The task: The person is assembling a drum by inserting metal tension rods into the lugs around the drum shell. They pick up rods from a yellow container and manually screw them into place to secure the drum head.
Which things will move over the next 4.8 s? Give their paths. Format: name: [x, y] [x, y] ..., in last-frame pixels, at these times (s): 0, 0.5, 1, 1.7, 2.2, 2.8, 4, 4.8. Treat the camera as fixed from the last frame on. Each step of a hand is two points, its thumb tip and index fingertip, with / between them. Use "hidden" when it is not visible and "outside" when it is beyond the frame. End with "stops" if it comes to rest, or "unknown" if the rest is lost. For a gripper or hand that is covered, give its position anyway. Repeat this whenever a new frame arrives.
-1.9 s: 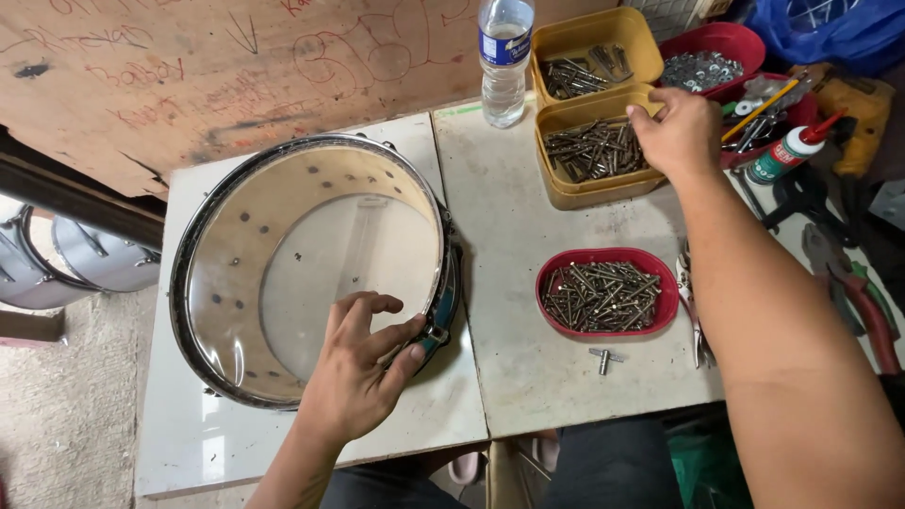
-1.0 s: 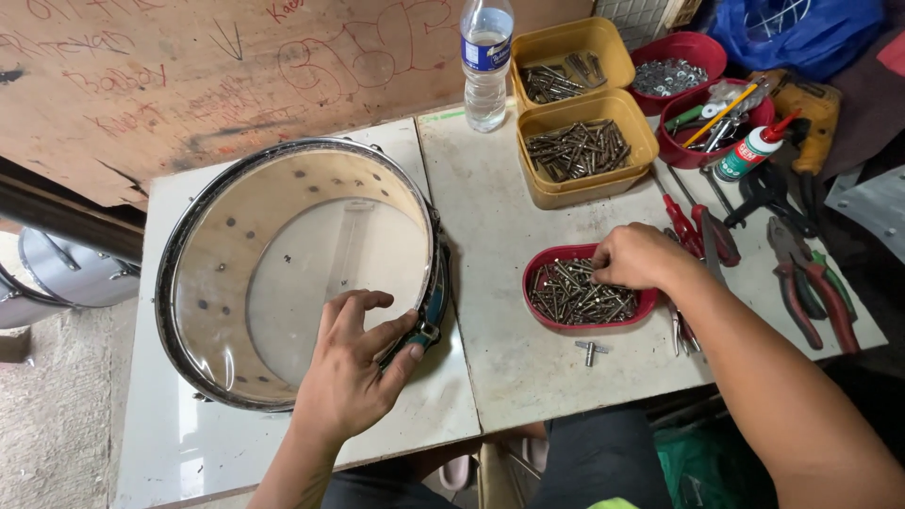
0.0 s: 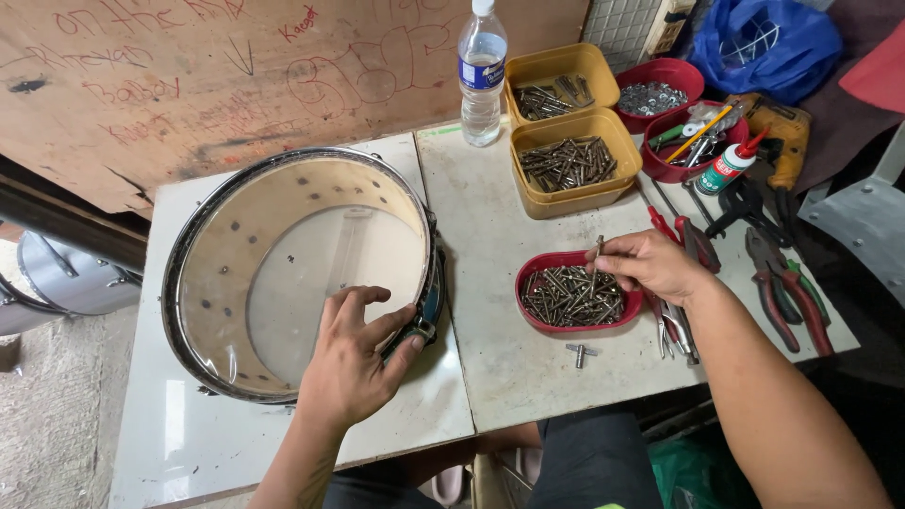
yellow plastic tub of rods: [574, 157] [574, 157] [574, 157] [574, 157] [579, 153] [587, 135] [581, 153] [578, 153]
metal tension rod: [595, 263] [585, 252] [596, 228] [626, 246] [623, 212] [646, 228] [654, 266] hidden
left hand: [417, 340]/[413, 312] [418, 339]/[413, 313] [420, 336]/[414, 308] [521, 269]/[518, 254] [547, 172]/[525, 194] [533, 137]/[525, 146] [529, 165]/[523, 174] [533, 225]/[518, 211]
right hand: [598, 263]/[586, 261] [577, 249]/[574, 252] [591, 223]/[583, 227] [622, 248]/[622, 241] [621, 210]/[622, 204] [644, 229]/[645, 223] [656, 281]/[650, 266] [580, 308]/[561, 290]

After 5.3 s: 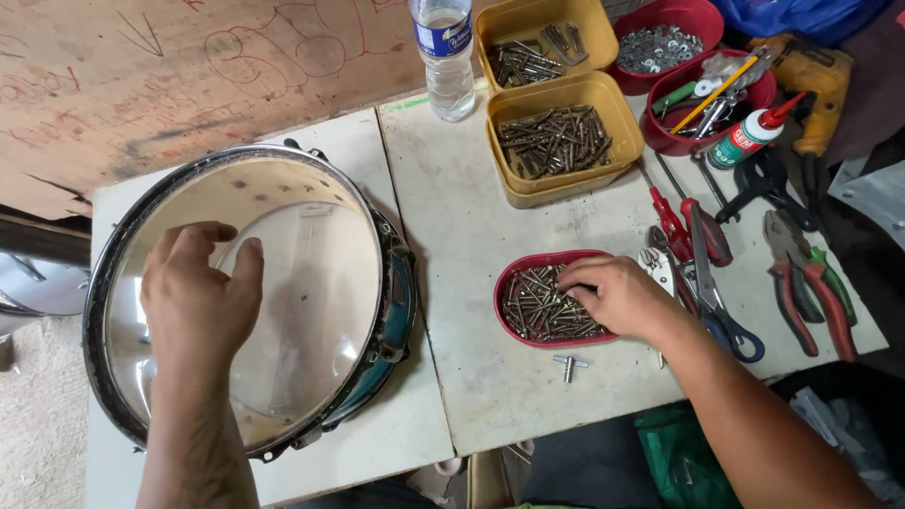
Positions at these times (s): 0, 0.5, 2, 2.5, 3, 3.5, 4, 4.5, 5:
left hand: [247, 245]/[230, 242] [258, 253]/[249, 259] [350, 258]/[324, 236] [344, 262]/[318, 238] [345, 261]/[319, 238] [344, 261]/[317, 237] [345, 253]/[320, 234] [344, 261]/[319, 237] [341, 260]/[317, 237]
right hand: [573, 293]/[557, 285] [600, 277]/[578, 267] [499, 345]/[543, 288] [490, 387]/[511, 320] [478, 335]/[523, 285] [451, 371]/[487, 304] [501, 312]/[550, 274] [436, 351]/[483, 297] [447, 358]/[486, 297]

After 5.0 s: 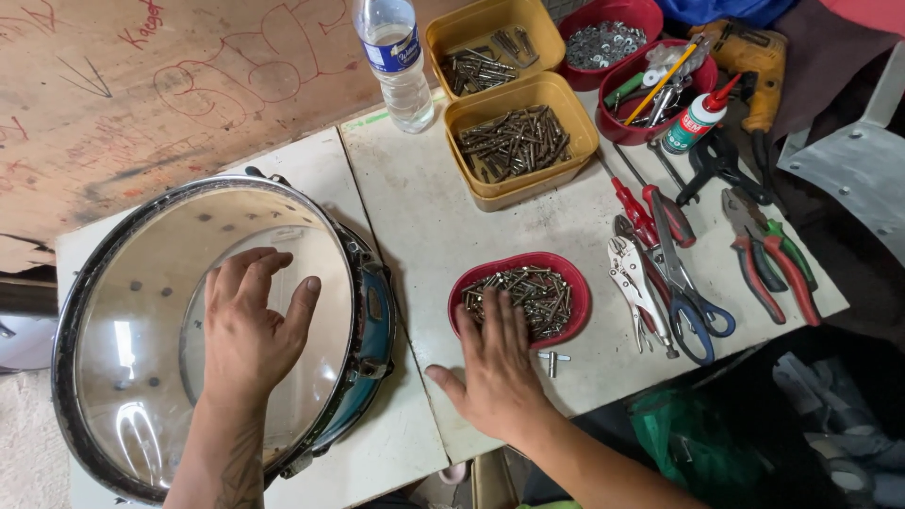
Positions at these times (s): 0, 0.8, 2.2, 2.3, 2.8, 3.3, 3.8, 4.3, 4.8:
metal tension rod: hidden hidden [367, 333] [357, 334] [345, 332] [376, 325] [371, 333] stops
left hand: [312, 284]/[285, 263] [351, 297]/[318, 269] [303, 250]/[286, 248] [302, 250]/[284, 248] [302, 249]/[285, 246] [328, 263]/[322, 258] [348, 295]/[346, 292] stops
right hand: [430, 369]/[463, 303] [503, 362]/[499, 348] [384, 323]/[360, 311] [373, 323]/[344, 312] [368, 329]/[320, 309] [385, 353]/[374, 329] [380, 348]/[369, 341] stops

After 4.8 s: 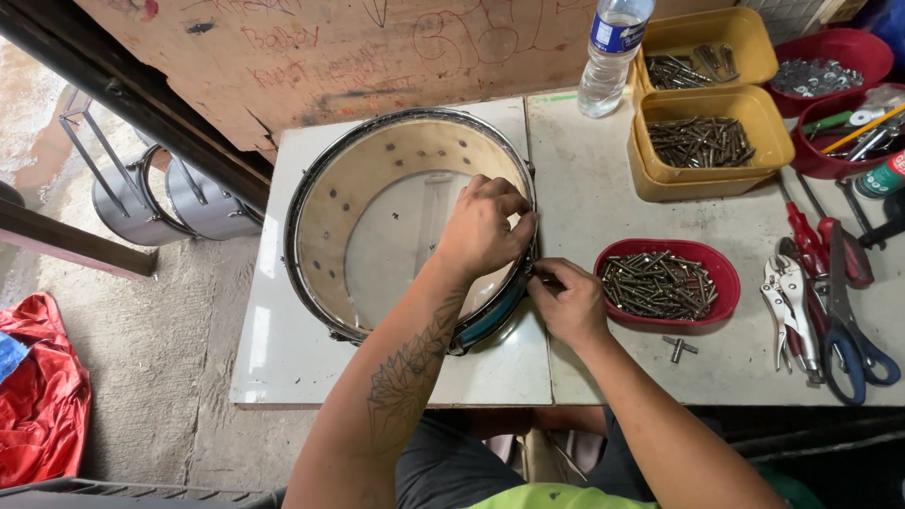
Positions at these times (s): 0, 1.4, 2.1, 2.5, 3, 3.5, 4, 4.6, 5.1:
metal tension rod: [534, 260] [539, 259] [540, 254] [541, 254] [540, 255] [541, 253] [544, 251] [551, 247] [548, 242]
left hand: [532, 218]/[527, 217] [543, 216]/[533, 208] [540, 214]/[531, 208] [541, 214]/[530, 209] [540, 213]/[531, 209] [542, 213]/[532, 208] [545, 205]/[535, 201] [546, 191]/[545, 171] [547, 201]/[536, 152]
right hand: [535, 276]/[531, 266] [533, 277]/[537, 263] [531, 272]/[530, 262] [531, 270]/[530, 259] [528, 278]/[538, 261] [540, 268]/[529, 260] [539, 266]/[536, 259] [563, 251]/[552, 243] [655, 360]/[668, 334]

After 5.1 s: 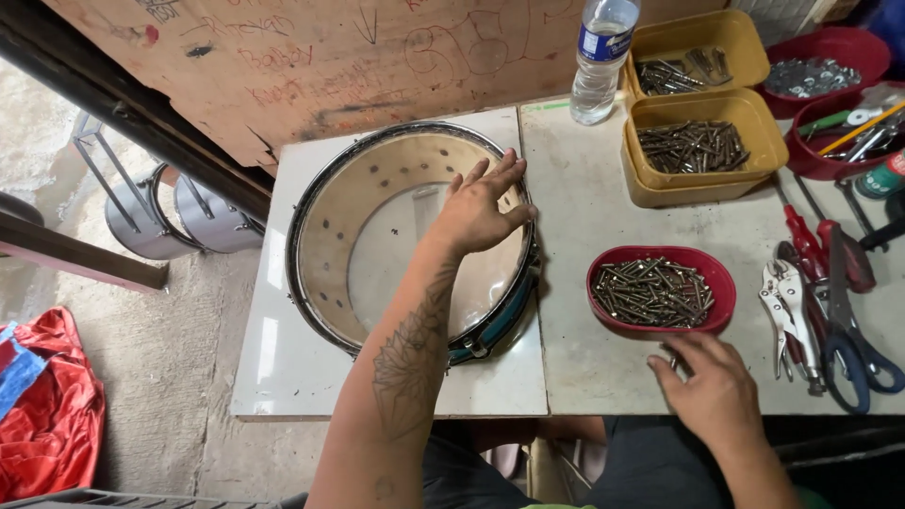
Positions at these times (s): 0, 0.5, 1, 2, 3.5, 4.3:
T-shaped metal drum key: [674, 356] [675, 365] [645, 360] [505, 233] [516, 229] [513, 235]
right hand: [650, 366]/[663, 339] [683, 376]/[668, 354] [657, 372]/[655, 354] [532, 242]/[526, 254] [524, 239]/[518, 215] [520, 258]/[529, 236]

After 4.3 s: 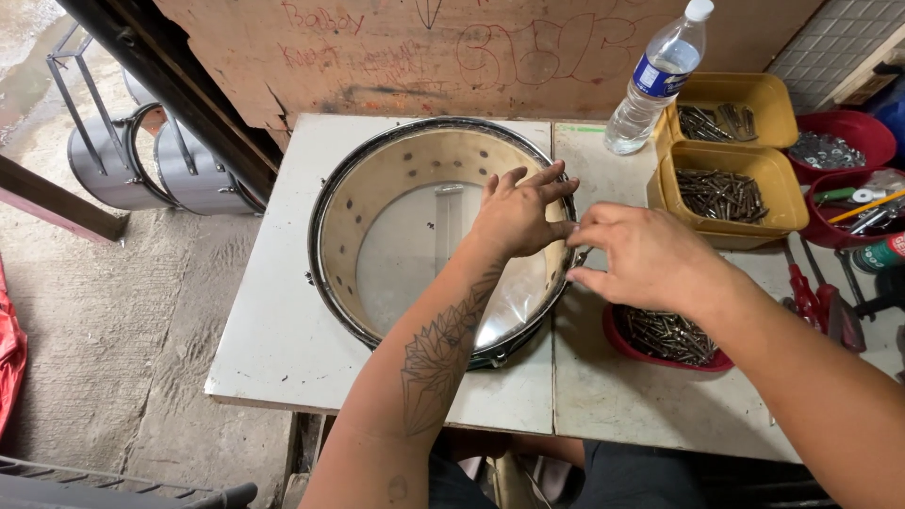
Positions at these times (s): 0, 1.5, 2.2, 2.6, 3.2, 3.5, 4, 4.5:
T-shaped metal drum key: [580, 252] [577, 249] [582, 256] [576, 252] [580, 246] [606, 225] [592, 277] [590, 276]
left hand: [578, 230]/[573, 185] [583, 231]/[574, 182] [583, 232]/[574, 182] [583, 231]/[574, 182] [581, 230]/[573, 185] [581, 231]/[574, 182] [583, 231]/[574, 182] [584, 277]/[577, 254]
right hand: [572, 275]/[579, 254] [569, 261]/[599, 273] [604, 275]/[572, 261] [567, 264]/[595, 274] [575, 255]/[568, 240] [607, 239]/[594, 216] [567, 285]/[573, 271] [576, 275]/[570, 270]

